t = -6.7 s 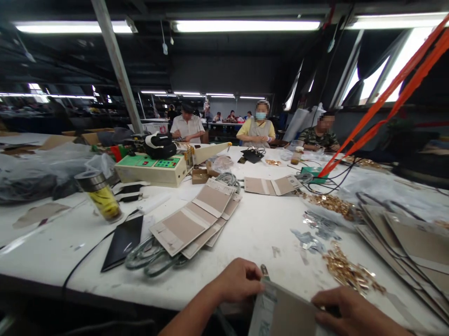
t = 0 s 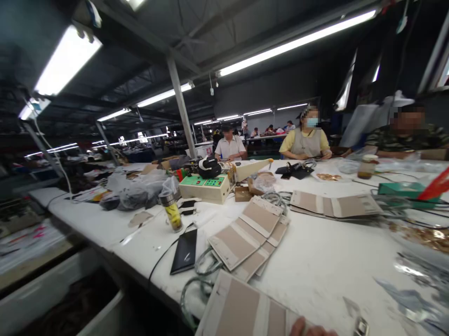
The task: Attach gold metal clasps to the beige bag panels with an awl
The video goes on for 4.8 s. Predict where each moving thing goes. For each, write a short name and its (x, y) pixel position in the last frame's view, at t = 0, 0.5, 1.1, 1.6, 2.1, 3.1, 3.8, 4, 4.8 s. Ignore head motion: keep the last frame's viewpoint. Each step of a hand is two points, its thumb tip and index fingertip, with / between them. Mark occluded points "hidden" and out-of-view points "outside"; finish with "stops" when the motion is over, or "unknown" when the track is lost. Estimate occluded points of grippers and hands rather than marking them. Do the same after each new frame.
beige and green bag panel with handles: hidden hidden outside (274, 334) (272, 324) (273, 335) outside outside outside
awl: hidden hidden outside outside outside (441, 279) (440, 284) (446, 285) (379, 334)
small silver backing plate: hidden hidden hidden hidden hidden hidden hidden (419, 292) outside

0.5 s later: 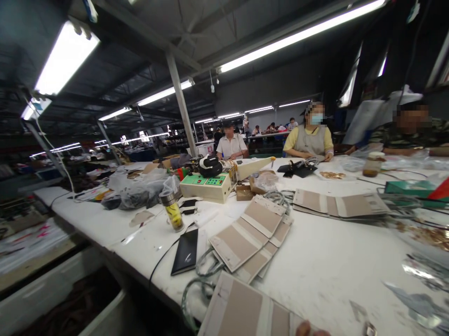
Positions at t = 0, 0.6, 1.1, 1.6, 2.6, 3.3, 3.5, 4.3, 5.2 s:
beige and green bag panel with handles: hidden outside outside (275, 329) outside outside outside outside (278, 321)
small silver backing plate: hidden hidden hidden hidden hidden hidden (431, 297) outside outside

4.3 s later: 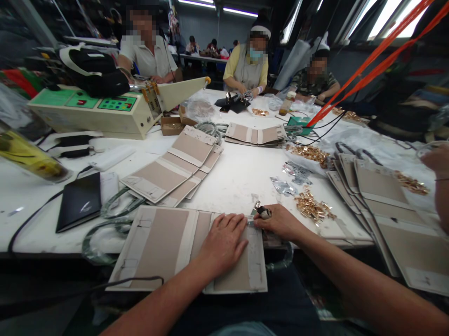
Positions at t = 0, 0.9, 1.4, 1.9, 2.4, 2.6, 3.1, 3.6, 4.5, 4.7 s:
beige and green bag panel with handles: (193, 249) (196, 231) (198, 221) (198, 218) (194, 250) stops
awl: (262, 212) (290, 190) (303, 180) (296, 174) (305, 175) (312, 183) (269, 240) (267, 242) (277, 214) (270, 213)
small silver backing plate: hidden hidden hidden hidden hidden (295, 188) (254, 248) stops

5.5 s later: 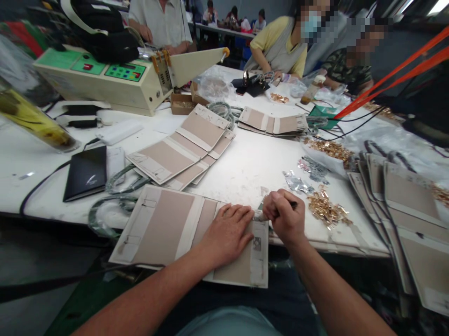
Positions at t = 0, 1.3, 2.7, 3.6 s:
awl: (279, 209) (274, 216) (293, 231) (282, 235)
left hand: (253, 234)/(256, 212) (253, 234)/(255, 211) (245, 281)/(262, 246) (242, 282)/(261, 248)
right hand: (276, 192)/(281, 212) (272, 201)/(278, 222) (301, 212)/(299, 231) (275, 215)/(278, 235)

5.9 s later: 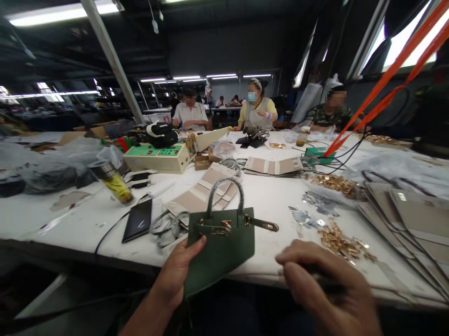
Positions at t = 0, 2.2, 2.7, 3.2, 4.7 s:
beige and green bag panel with handles: (220, 245) (295, 221) (293, 265) (292, 282) (314, 291)
awl: (319, 278) hidden hidden hidden (270, 253)
left hand: (211, 239)/(215, 230) (245, 267)/(230, 200) unknown

